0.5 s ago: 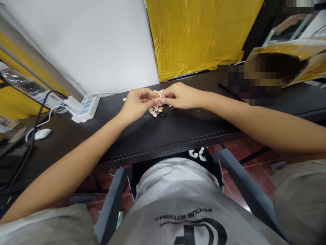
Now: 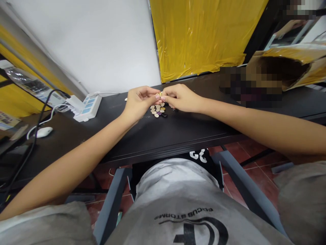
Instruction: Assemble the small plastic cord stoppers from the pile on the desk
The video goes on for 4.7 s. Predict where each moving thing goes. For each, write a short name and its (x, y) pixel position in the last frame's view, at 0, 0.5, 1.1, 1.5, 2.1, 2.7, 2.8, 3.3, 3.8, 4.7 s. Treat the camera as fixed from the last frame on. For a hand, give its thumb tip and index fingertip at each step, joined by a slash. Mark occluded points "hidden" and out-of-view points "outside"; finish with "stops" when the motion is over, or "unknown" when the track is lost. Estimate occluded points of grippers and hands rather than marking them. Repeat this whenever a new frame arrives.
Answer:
small cream plastic piece: (160, 95) (161, 96) (163, 103) (163, 109) hidden hidden hidden hidden hidden hidden
left hand: (168, 96)/(160, 94) (166, 95)/(160, 94) (170, 104)/(169, 100) (162, 110)/(165, 110) (152, 106)/(159, 105) (153, 106)/(156, 107) (153, 106)/(156, 107) (154, 106)/(158, 106) (155, 106)/(157, 108) (161, 99)/(162, 98)
right hand: (160, 98)/(164, 104) (161, 97)/(164, 102) (167, 102)/(169, 108) (180, 104)/(181, 110) (177, 101)/(185, 104) (174, 103)/(182, 106) (174, 104)/(182, 106) (174, 104)/(181, 107) (171, 106)/(179, 108) (165, 103)/(170, 107)

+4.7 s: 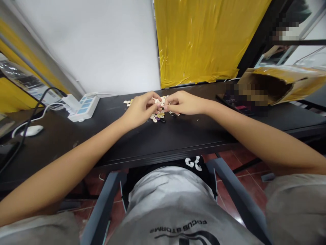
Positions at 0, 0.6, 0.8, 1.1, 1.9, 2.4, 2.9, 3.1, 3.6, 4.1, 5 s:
thin white pin tool with dark tip: hidden hidden hidden hidden (165, 100) (166, 101) (164, 106) (163, 101) (161, 99) (167, 97) (176, 101)
small white plastic piece: (157, 102) (158, 101) (158, 100) (161, 103) (160, 102) (161, 103) (162, 106) (161, 102) (160, 98) (163, 106) (162, 114)
left hand: (161, 105)/(161, 104) (161, 102)/(160, 100) (160, 102)/(160, 101) (162, 101)/(160, 102) (164, 102)/(157, 101) (164, 105)/(158, 103) (166, 109)/(162, 108) (168, 103)/(159, 102) (168, 95)/(156, 96) (170, 105)/(161, 103) (160, 116)/(161, 115)
right hand: (164, 109)/(168, 113) (164, 110)/(164, 114) (164, 109)/(164, 113) (163, 106)/(166, 110) (164, 103)/(168, 107) (166, 106)/(165, 109) (166, 108)/(166, 111) (162, 106)/(164, 109) (158, 101)/(165, 103) (161, 104)/(167, 103) (174, 110)/(181, 109)

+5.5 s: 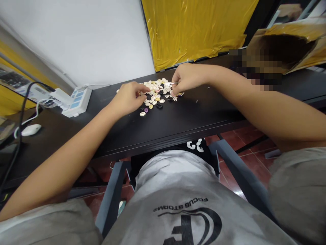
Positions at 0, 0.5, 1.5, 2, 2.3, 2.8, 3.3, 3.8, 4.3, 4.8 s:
thin white pin tool with dark tip: (173, 83) (171, 82) (170, 83) (168, 81) (168, 81) (160, 81) (159, 81) (160, 83) hidden hidden
small white plastic piece: hidden hidden hidden hidden (144, 91) (153, 84) (153, 84) (155, 87) hidden hidden
left hand: (145, 97)/(151, 93) (144, 97)/(147, 94) (142, 98)/(147, 98) (143, 98)/(144, 99) (144, 95)/(144, 96) (152, 86)/(152, 85) (154, 83)/(153, 85) (158, 88)/(155, 88) (152, 93)/(156, 93) (153, 95)/(159, 93)
right hand: (171, 98)/(177, 93) (169, 93)/(178, 90) (168, 95)/(177, 91) (168, 91)/(173, 89) (167, 92)/(172, 89) (154, 87)/(161, 90) (155, 87)/(159, 88) (159, 89)/(160, 91) (159, 91)/(159, 94) (160, 91)/(157, 93)

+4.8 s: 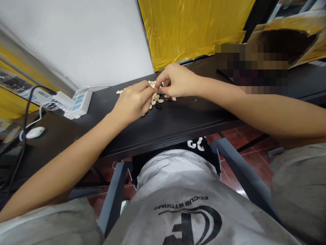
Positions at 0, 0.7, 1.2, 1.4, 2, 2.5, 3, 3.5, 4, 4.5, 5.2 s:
thin white pin tool with dark tip: hidden (155, 82) (155, 82) (156, 81) (157, 83) (154, 81) (162, 83) (166, 83) (170, 84) (168, 84) (165, 83)
small white plastic piece: hidden (148, 82) (148, 82) (149, 82) (152, 84) (151, 81) (152, 89) (157, 98) hidden hidden hidden
left hand: (152, 96)/(158, 93) (153, 79)/(146, 80) (154, 80)/(147, 81) (154, 80)/(148, 82) (155, 81)/(149, 83) (155, 79)/(149, 81) (154, 89)/(154, 88) (155, 100)/(157, 100) (146, 98)/(152, 95) (149, 97)/(149, 98) (148, 97)/(149, 97)
right hand: (158, 91)/(156, 93) (153, 87)/(156, 89) (156, 86)/(156, 90) (155, 87)/(156, 90) (148, 89)/(156, 91) (145, 84)/(157, 86) (159, 92)/(164, 91) (174, 96)/(178, 98) (169, 91)/(174, 94) (167, 93)/(171, 95) (164, 93)/(168, 95)

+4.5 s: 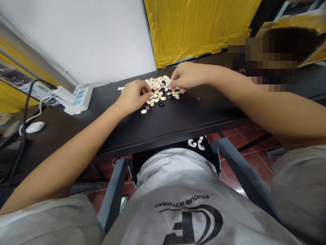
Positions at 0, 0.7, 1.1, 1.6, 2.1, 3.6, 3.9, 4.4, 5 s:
thin white pin tool with dark tip: (170, 82) (167, 80) (163, 82) (160, 79) (160, 79) (157, 79) (160, 78) (159, 82) (154, 78)
small white plastic piece: hidden hidden (153, 84) (153, 81) (155, 81) (153, 79) (153, 80) (156, 84) (152, 77)
left hand: (151, 95)/(150, 95) (150, 94)/(151, 95) (157, 85)/(155, 84) (160, 82)/(153, 81) (157, 84)/(156, 84) (160, 80)/(152, 77) (161, 81)/(151, 80) (158, 87)/(154, 84) (157, 76)/(150, 78)
right hand: (169, 91)/(173, 92) (166, 91)/(170, 92) (160, 91)/(162, 92) (158, 86)/(163, 90) (158, 86)/(163, 90) (157, 84)/(162, 86) (156, 86)/(162, 87) (154, 91)/(162, 91) (151, 83)/(159, 84)

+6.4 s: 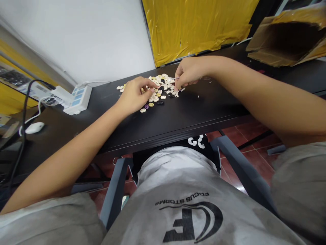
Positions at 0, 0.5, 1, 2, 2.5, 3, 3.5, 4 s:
thin white pin tool with dark tip: (175, 78) (168, 81) (164, 82) (160, 79) (158, 78) (158, 80) stops
left hand: (154, 93)/(158, 90) (154, 93)/(157, 93) (154, 93)/(158, 91) (155, 80)/(152, 81) (156, 78)/(152, 80) (156, 79)/(154, 80) (160, 81)/(154, 82) (155, 81)/(154, 81)
right hand: (172, 92)/(179, 87) (170, 89)/(165, 89) (167, 88)/(162, 88) (160, 82)/(159, 86) (159, 82)/(158, 87) (160, 84)/(158, 89) (159, 88)/(159, 92) (160, 84)/(158, 89)

